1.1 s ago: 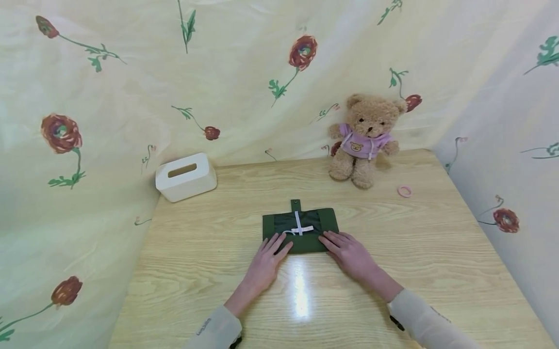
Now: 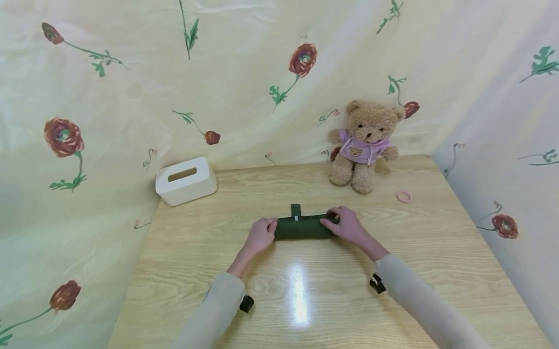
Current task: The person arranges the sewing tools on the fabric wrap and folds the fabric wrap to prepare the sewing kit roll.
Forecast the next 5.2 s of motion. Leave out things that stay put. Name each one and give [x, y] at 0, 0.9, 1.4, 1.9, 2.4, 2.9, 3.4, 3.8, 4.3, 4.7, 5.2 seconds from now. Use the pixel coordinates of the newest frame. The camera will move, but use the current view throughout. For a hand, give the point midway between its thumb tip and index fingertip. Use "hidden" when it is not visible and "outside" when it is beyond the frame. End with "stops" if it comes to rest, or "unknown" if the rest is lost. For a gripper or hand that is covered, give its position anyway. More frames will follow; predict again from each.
left hand: [286, 222] [299, 236] [305, 242] [304, 241] [303, 240] [303, 240] [304, 240] [303, 238] [306, 234] stops
right hand: [333, 218] [336, 221] [326, 213] [312, 209] [311, 218] [311, 227] [312, 228] [311, 228] [312, 229] [312, 231] [312, 236]

